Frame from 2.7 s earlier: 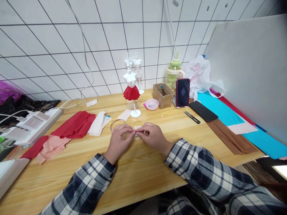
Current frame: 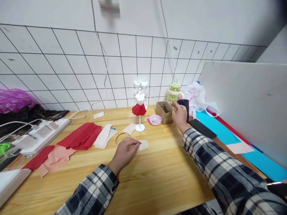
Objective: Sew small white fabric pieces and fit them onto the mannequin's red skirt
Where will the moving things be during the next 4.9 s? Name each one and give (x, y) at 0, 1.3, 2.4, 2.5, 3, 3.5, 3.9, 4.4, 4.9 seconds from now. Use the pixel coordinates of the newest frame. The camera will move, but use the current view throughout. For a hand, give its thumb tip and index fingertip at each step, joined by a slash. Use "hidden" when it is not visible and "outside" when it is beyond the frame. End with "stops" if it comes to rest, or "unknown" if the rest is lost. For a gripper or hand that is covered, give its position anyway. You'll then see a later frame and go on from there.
left hand: (138, 144)/(141, 145) (143, 150)/(148, 148) (140, 147)/(148, 141) (142, 150)/(148, 141) (144, 145)/(142, 142) (143, 146)/(143, 145) (144, 144)/(144, 145) (147, 143)/(146, 143) (147, 142)/(146, 142)
right hand: (174, 110)/(173, 102) (148, 146)/(146, 147) (151, 139)/(150, 139) (151, 139)/(150, 139) (149, 145)/(147, 145) (148, 146)/(147, 146) (149, 142)/(148, 142) stops

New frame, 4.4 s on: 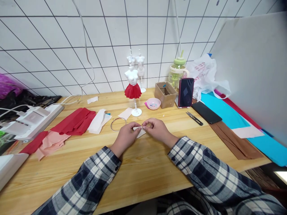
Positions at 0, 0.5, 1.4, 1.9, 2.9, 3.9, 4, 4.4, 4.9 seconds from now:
left hand: (142, 128)/(141, 128) (142, 127)/(141, 127) (141, 129)/(141, 129) (140, 129)/(141, 128) (138, 131)/(140, 131) (136, 130)/(139, 133) (136, 130)/(139, 133) (135, 133)/(139, 135) (135, 135)/(139, 135)
right hand: (144, 127)/(143, 127) (143, 127)/(143, 127) (144, 127)/(142, 125) (146, 127)/(145, 127) (146, 130)/(142, 129) (147, 130)/(141, 131) (148, 129)/(141, 130) (148, 131)/(142, 133) (142, 131)/(143, 130)

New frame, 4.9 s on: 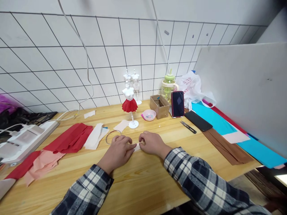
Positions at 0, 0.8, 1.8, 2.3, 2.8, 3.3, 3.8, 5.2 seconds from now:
left hand: (133, 149)/(137, 148) (135, 145)/(134, 146) (135, 146)/(135, 148) (135, 145)/(135, 147) (134, 143)/(133, 145) (133, 144)/(132, 145) (132, 143)/(129, 131) (136, 144)/(136, 144)

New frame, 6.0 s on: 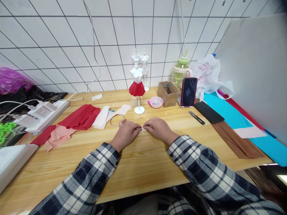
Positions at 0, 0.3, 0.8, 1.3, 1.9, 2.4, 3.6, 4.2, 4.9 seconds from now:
thin tape ring: (117, 120) (117, 120) (117, 120) (117, 120) (117, 120) (117, 120) (119, 118) (135, 116) (133, 123)
left hand: (141, 129)/(142, 130) (141, 128)/(142, 130) (140, 129)/(141, 130) (140, 130)/(142, 132) (139, 132)/(143, 133) (137, 128)/(142, 126) (125, 122)/(125, 121) (132, 123)/(134, 124) (139, 132)/(141, 135)
right hand: (144, 127)/(144, 127) (146, 127)/(145, 127) (148, 128)/(146, 128) (148, 130)/(147, 131) (153, 130)/(146, 130) (155, 127)/(147, 126) (156, 124)/(149, 125) (141, 124)/(137, 111) (140, 129)/(139, 120)

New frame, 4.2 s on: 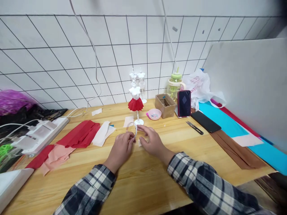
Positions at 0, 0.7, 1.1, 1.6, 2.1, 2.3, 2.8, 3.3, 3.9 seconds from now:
thin tape ring: (135, 131) (134, 139) (133, 141) (133, 140) (132, 141) (135, 141) (121, 131) (122, 133) (122, 133)
left hand: (133, 138)/(135, 138) (140, 147)/(143, 150) (141, 149)/(141, 152) (138, 148)/(141, 146) (138, 148)/(136, 155) (137, 146)/(133, 156) (128, 137)/(128, 135) (141, 144)/(141, 145) (141, 145)/(142, 148)
right hand: (142, 138)/(138, 126) (142, 144)/(140, 135) (141, 145)/(141, 141) (142, 142)/(140, 137) (141, 147)/(140, 147) (139, 147)/(139, 148) (146, 135)/(144, 136) (141, 143)/(141, 143) (142, 145)/(142, 145)

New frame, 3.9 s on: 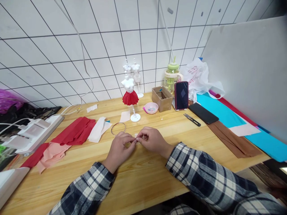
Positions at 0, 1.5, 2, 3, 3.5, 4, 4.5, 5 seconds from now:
left hand: (137, 140)/(138, 143) (137, 139)/(140, 139) (135, 138)/(137, 140) (133, 138)/(137, 131) (130, 136)/(134, 128) (132, 136)/(135, 135) (133, 138)/(137, 136) (134, 138)/(136, 137)
right hand: (138, 139)/(138, 140) (139, 136)/(138, 137) (138, 137)/(137, 138) (164, 98)/(161, 97) (165, 94)/(161, 93) (137, 130)/(136, 130) (136, 134)/(136, 133) (136, 136)/(137, 137)

